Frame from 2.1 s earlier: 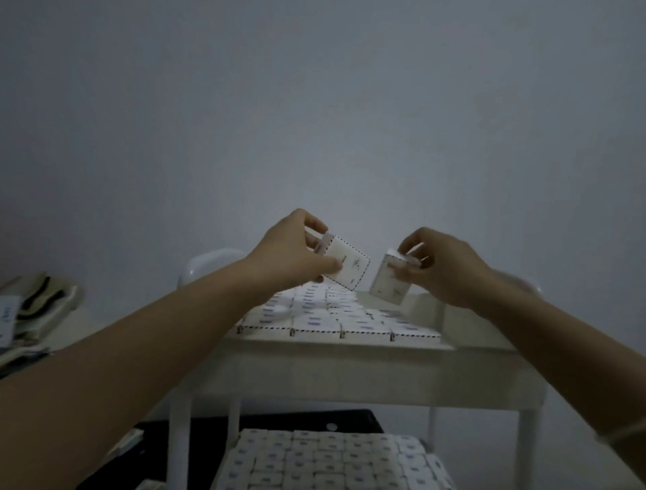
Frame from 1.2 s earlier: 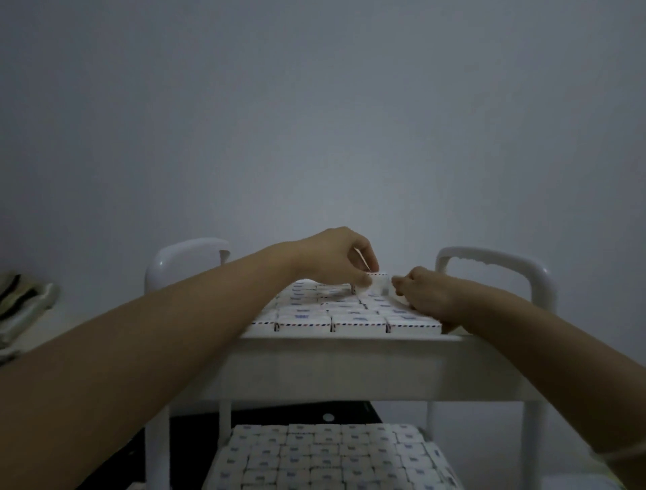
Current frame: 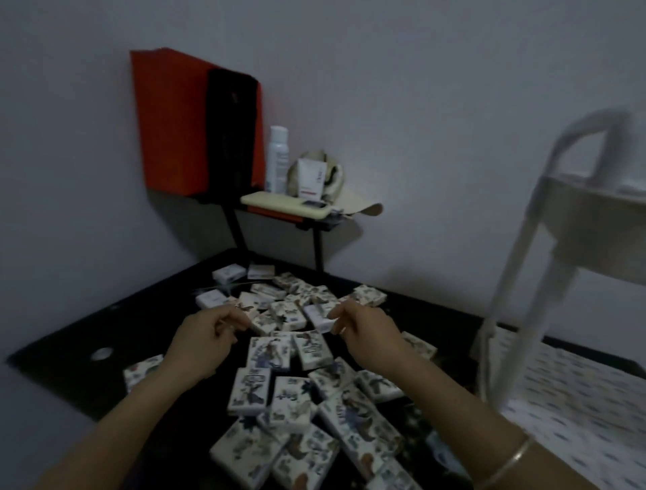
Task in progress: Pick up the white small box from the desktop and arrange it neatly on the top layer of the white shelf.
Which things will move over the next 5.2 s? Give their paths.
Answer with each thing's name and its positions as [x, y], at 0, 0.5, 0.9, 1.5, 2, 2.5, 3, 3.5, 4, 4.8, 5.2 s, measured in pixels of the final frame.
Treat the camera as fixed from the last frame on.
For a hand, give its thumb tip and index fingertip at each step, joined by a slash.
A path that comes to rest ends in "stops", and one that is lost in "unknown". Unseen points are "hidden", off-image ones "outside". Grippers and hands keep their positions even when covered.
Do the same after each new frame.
white box with striped border: [212, 299] [212, 299] [205, 304] [194, 312] [296, 289] outside outside outside outside hidden hidden
white box with striped border: [320, 317] [320, 317] [320, 325] [331, 309] [398, 283] outside outside outside hidden hidden hidden
left hand: [220, 327]/[248, 326] [199, 318]/[218, 303] [205, 318]/[227, 291] [205, 333]/[198, 308] [307, 282]/[313, 282] outside outside outside outside outside [293, 270]/[309, 280]
right hand: [347, 321]/[329, 313] [337, 327]/[310, 311] [316, 326]/[323, 313] [325, 309]/[324, 279] [391, 264]/[374, 239] unknown

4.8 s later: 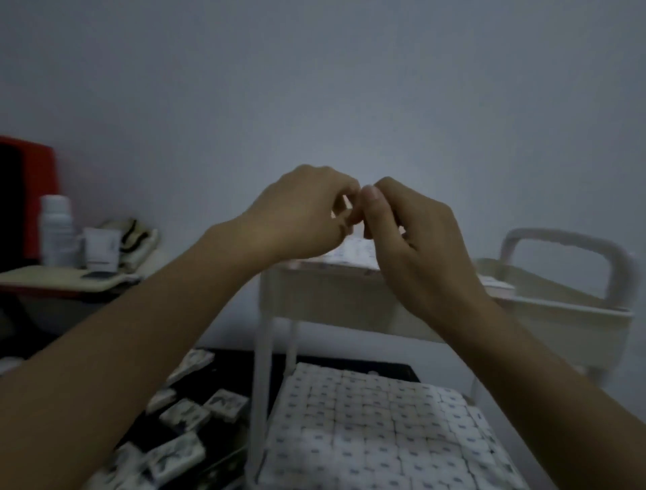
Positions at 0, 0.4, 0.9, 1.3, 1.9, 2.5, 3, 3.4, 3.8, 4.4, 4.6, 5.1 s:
white box with striped border: outside outside outside outside outside [3, 348] [184, 258] [362, 196] [429, 213] [433, 251] [432, 253] hidden
white box with striped border: [18, 401] [18, 401] [18, 401] [18, 401] [23, 382] [52, 349] [229, 211] [435, 181] [485, 196] [470, 196] [464, 207] [434, 237]
left hand: [349, 211]/[364, 221] [28, 359]/[49, 367] outside outside outside [9, 354]/[34, 311] [159, 269]/[166, 241] [344, 192]/[353, 171] [432, 203]/[436, 183] [435, 247]/[438, 241] [429, 249]/[434, 247] [404, 231]/[427, 248]
right hand: [368, 179]/[354, 216] [96, 358]/[109, 371] [89, 378]/[69, 374] [51, 378]/[17, 365] [10, 403]/[15, 364] [45, 346]/[49, 324] [224, 231]/[241, 227] [426, 191]/[437, 190] [483, 213]/[498, 201] [481, 187]/[469, 183] [461, 184]/[464, 186] [437, 232]/[433, 218]

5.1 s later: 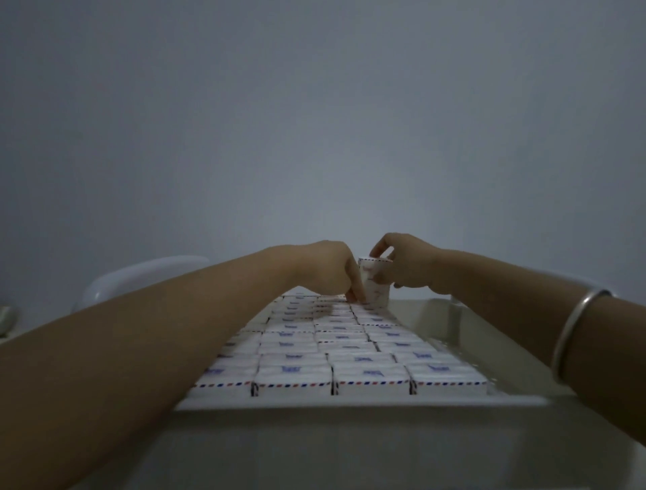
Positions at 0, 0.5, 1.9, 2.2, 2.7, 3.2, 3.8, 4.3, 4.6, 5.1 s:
white box with striped border: [374, 282] [371, 301] hidden hidden hidden hidden hidden hidden hidden hidden
white box with dark illustration: hidden hidden outside outside outside outside outside [355, 228] [347, 290] [340, 303]
white box with striped border: hidden hidden hidden outside outside outside [149, 449] [413, 245] [404, 263] [380, 281]
left hand: [336, 280]/[366, 298] [329, 265]/[348, 280] outside outside outside outside outside/[3, 280] [360, 208]/[345, 228] [362, 272]/[352, 289] [389, 299]/[335, 285]
right hand: [376, 275]/[371, 257] [393, 273]/[357, 274] outside outside outside outside [165, 401]/[208, 336] [420, 232]/[418, 214] [409, 253]/[407, 243] [382, 271]/[376, 251]

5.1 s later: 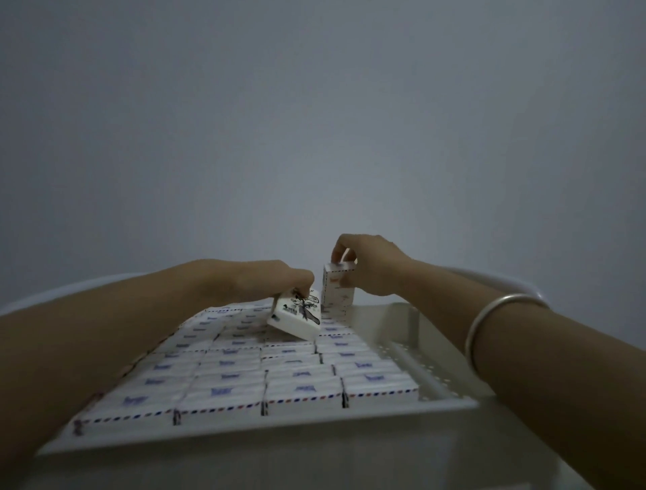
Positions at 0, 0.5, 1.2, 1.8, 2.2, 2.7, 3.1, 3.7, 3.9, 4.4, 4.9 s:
white box with dark illustration: [296, 314] [297, 314] [298, 305] [450, 331] [460, 363] [465, 423] stops
left hand: [344, 307]/[293, 295] [302, 289]/[292, 298] [311, 271]/[295, 282] [452, 320]/[430, 276] [469, 317]/[436, 311] [334, 346]/[347, 350] outside unknown
right hand: [340, 279]/[334, 259] [334, 283]/[326, 276] [355, 271]/[328, 270] [456, 311]/[444, 291] [463, 342]/[450, 321] [469, 342]/[443, 305] outside unknown

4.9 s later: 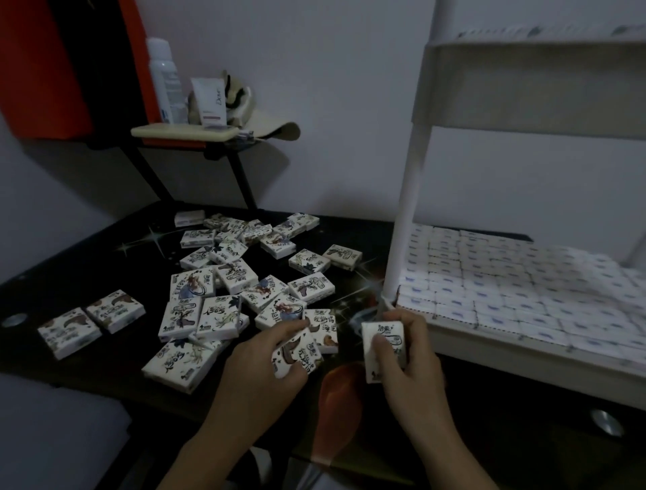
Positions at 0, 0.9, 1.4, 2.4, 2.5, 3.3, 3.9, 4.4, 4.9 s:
white box with dark illustration: [384, 350] outside hidden outside hidden hidden hidden hidden hidden
white box with brown illustration: [297, 354] outside outside hidden hidden hidden hidden hidden hidden
white box with floral illustration: [182, 364] [182, 364] [182, 364] [182, 364] [182, 364] [182, 364] [181, 358] [177, 359] [189, 342]
left hand: [301, 360]/[315, 321] outside outside outside outside [238, 315]/[273, 313] [204, 351]/[193, 328] [211, 356]/[168, 333] [204, 340]/[201, 307]
right hand: [377, 334]/[379, 322] outside unknown

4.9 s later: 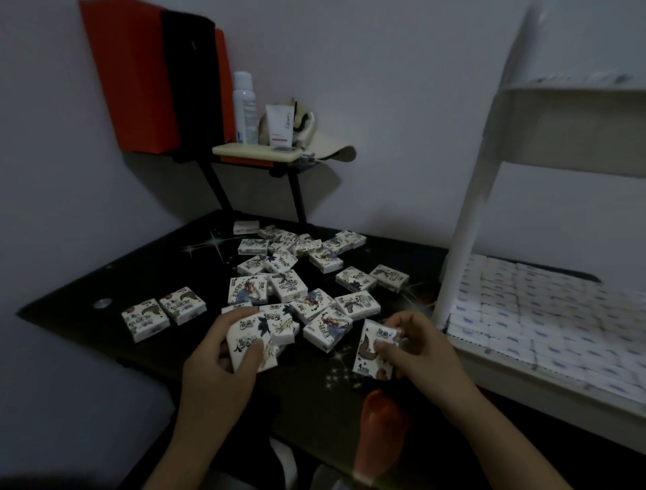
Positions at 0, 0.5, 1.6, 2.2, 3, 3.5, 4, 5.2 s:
white box with brown illustration: [376, 350] outside outside hidden hidden hidden hidden hidden
white box with floral illustration: [251, 343] outside outside outside hidden hidden hidden hidden
white box with blue illustration: [328, 327] [328, 327] [328, 327] [328, 327] [328, 327] [325, 328] [330, 333] outside
white box with floral illustration: [279, 323] [279, 323] [279, 323] [279, 323] [279, 323] [279, 323] [282, 330] [541, 163]
left hand: [261, 342]/[262, 311] [624, 121]/[633, 72] outside outside [281, 307]/[308, 305] [260, 320]/[255, 303] [287, 341]/[266, 309] [553, 156]/[524, 98]
right hand: [378, 343]/[385, 328] outside outside outside [399, 309]/[377, 303] [327, 321]/[338, 308] [330, 332]/[341, 314] outside

